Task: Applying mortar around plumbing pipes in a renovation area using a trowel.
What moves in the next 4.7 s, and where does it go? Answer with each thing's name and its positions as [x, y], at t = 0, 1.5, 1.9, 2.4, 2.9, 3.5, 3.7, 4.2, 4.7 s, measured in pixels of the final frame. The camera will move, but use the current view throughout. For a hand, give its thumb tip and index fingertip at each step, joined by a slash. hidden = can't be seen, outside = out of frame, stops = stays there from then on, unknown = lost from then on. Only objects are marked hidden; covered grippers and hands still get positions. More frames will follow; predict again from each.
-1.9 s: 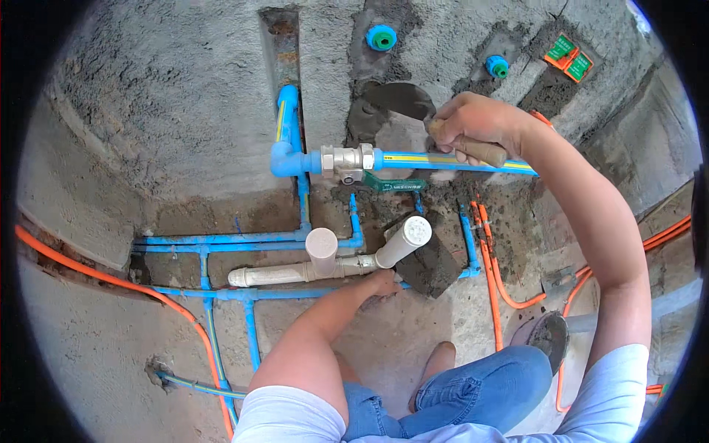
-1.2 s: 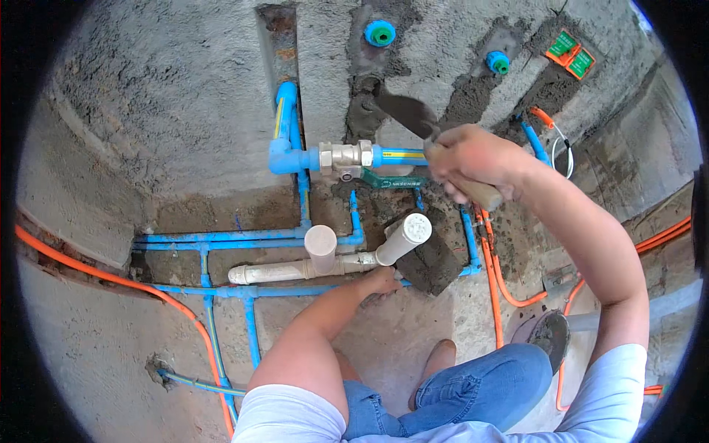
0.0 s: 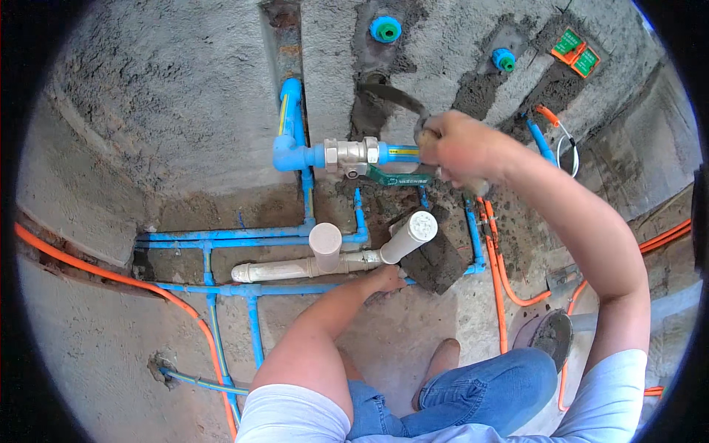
steel trowel with wooden handle: [408, 103] [427, 100] [428, 112] [437, 188] [401, 116] [373, 110] [389, 112] [480, 228] [489, 243]
flat mortar hawk board: [433, 257] [431, 258] [431, 259] [430, 256] [430, 256] [426, 262] [428, 258] [436, 250] [454, 249]
left hand: [404, 284]/[393, 284] [404, 285]/[392, 283] [402, 285]/[391, 283] [403, 286]/[391, 282] [401, 289]/[389, 283] [403, 287]/[390, 275] [403, 286]/[393, 267] [418, 294]/[411, 290] [435, 290]/[427, 278]
right hand: [425, 159]/[429, 159] [450, 135]/[456, 143] [433, 162]/[431, 167] [451, 221]/[454, 204] [423, 158]/[423, 141] [380, 156]/[384, 147] [399, 152]/[396, 154] [489, 260]/[494, 261] [500, 275]/[507, 270]

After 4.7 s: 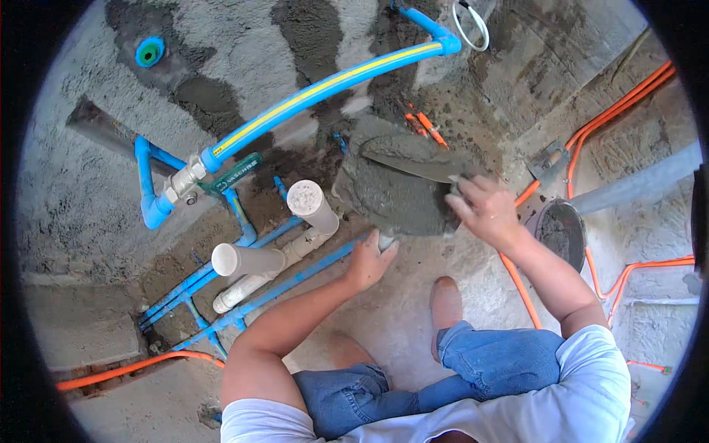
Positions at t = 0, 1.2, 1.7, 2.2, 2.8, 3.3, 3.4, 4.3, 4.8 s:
steel trowel with wooden handle: [423, 164] [246, 114] [268, 76] [251, 73] [428, 176] [445, 211] [442, 203] [589, 195] [603, 201]
flat mortar hawk board: [397, 184] [388, 208] [386, 200] [387, 199] [392, 189] [408, 213] [405, 212] [389, 216] [442, 242]
mortar bucket with wire handle: [557, 235] [557, 235] [557, 235] [557, 235] [557, 235] [557, 235] [557, 235] [554, 241] [568, 259]
left hand: [394, 238]/[382, 227] [365, 249]/[356, 245] [369, 247]/[360, 242] [368, 244]/[361, 244] [382, 238]/[377, 239] [389, 257]/[381, 253] [386, 258]/[379, 255] [367, 255]/[357, 245] [392, 269]/[383, 258]
right hand: [453, 197]/[461, 186] [278, 139]/[278, 128] [296, 115]/[302, 104] [287, 99]/[295, 81] [444, 208]/[450, 218] [457, 239]/[455, 249] [453, 232]/[455, 242] [578, 218]/[585, 217] [574, 226]/[574, 225]

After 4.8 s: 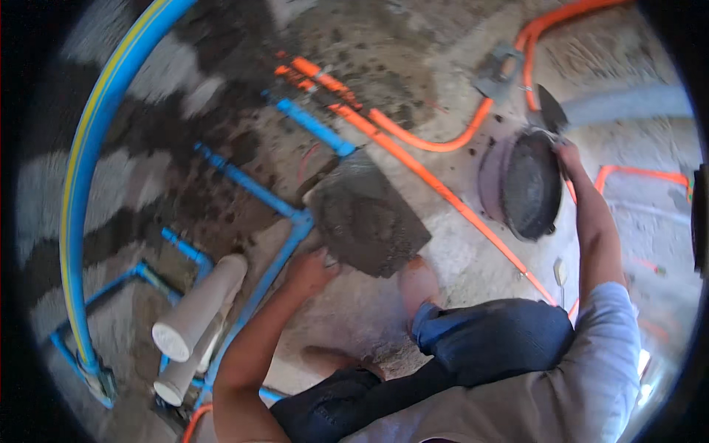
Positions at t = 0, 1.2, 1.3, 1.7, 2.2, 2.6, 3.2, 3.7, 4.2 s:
steel trowel with wooden handle: [553, 113] [492, 17] [406, 30] [303, 93] [380, 127] [329, 157] [364, 194] [382, 157] [370, 198]
flat mortar hawk board: [367, 216] [314, 290] [315, 299] [319, 305] stops
mortar bucket with wire handle: [523, 185] [389, 199] [353, 214] [296, 222] [326, 189] [345, 204] [351, 208] [362, 201] [353, 196]
left hand: [321, 276]/[307, 263] [283, 332]/[277, 317] [286, 341]/[279, 328] [294, 316]/[281, 306] [272, 183]/[258, 152] [305, 204]/[275, 169] [298, 224]/[270, 191] [294, 219]/[274, 188] [290, 217]/[273, 187]
right hand: [521, 144]/[520, 142] [522, 132]/[521, 99] [477, 142]/[471, 98] [407, 105]/[392, 75] [417, 142]/[423, 135] [366, 186]/[370, 180] [399, 204]/[399, 196] [413, 170]/[417, 170] [402, 224]/[406, 219]

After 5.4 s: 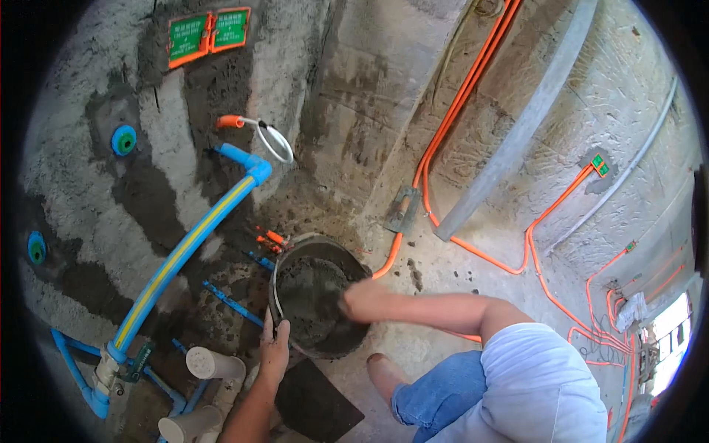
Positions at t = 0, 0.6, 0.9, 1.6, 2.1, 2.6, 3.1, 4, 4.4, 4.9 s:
steel trowel with wooden handle: [330, 302] [326, 275] [333, 284] [332, 324] [331, 313] [318, 382] outside [186, 426] outside outside
flat mortar hawk board: [317, 403] [317, 403] [317, 403] [317, 403] [324, 407] outside outside outside outside outside
mortar bucket with wire handle: [320, 297] [314, 300] [310, 305] [299, 315] stops
left hand: [284, 324]/[267, 308] [287, 321]/[271, 306] [286, 325]/[267, 310] [291, 412]/[278, 403] outside/[297, 437] outside outside outside outside outside
right hand: [341, 305]/[351, 303] [353, 300]/[356, 297] [361, 303]/[373, 301] [333, 331]/[339, 339] [346, 314]/[351, 323] [340, 371]/[355, 371] outside [237, 436]/[218, 422] outside outside

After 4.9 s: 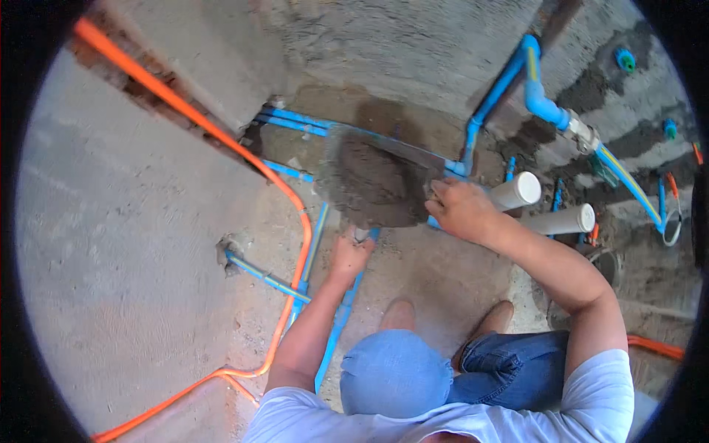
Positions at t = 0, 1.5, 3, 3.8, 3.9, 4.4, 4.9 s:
steel trowel with wooden handle: [408, 157] [428, 95] [504, 127] [437, 129] [421, 141] [409, 114] [382, 160]
flat mortar hawk board: [379, 182] [385, 116] [418, 171] [408, 100] [409, 110] [371, 136] [379, 125]
left hand: [368, 241]/[360, 231] [409, 181]/[395, 180] [420, 219]/[414, 219] [421, 172]/[410, 174] [423, 187]/[408, 185] [400, 188]/[393, 187] [407, 189]/[396, 192]
right hand: [432, 201]/[438, 193] [466, 145]/[462, 117] [517, 142]/[519, 151] [480, 157]/[480, 141] [467, 151]/[469, 135] [447, 163]/[442, 130] [430, 186]/[435, 156]

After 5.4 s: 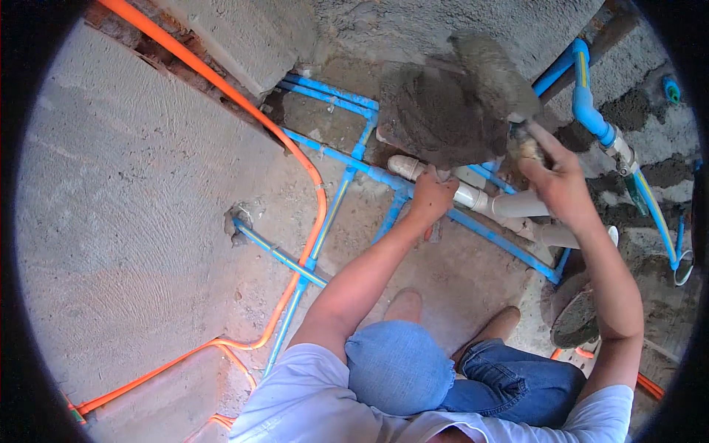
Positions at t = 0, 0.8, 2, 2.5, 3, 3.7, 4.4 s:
steel trowel with wooden handle: [502, 89] [570, 157] [559, 133] [558, 118] [546, 125] [549, 138] [537, 156]
flat mortar hawk board: [441, 114] [450, 153] [461, 150] [453, 156] [448, 157] [450, 156] [443, 158]
left hand: [454, 180]/[446, 177] [444, 204]/[439, 208] [457, 201]/[450, 202] [450, 202]/[444, 205] stops
right hand: [523, 165]/[523, 130] [587, 220]/[588, 187] [588, 155]/[579, 159] [583, 142]/[578, 158] [559, 158]/[559, 152] [560, 171]/[563, 159] [549, 186]/[554, 177]

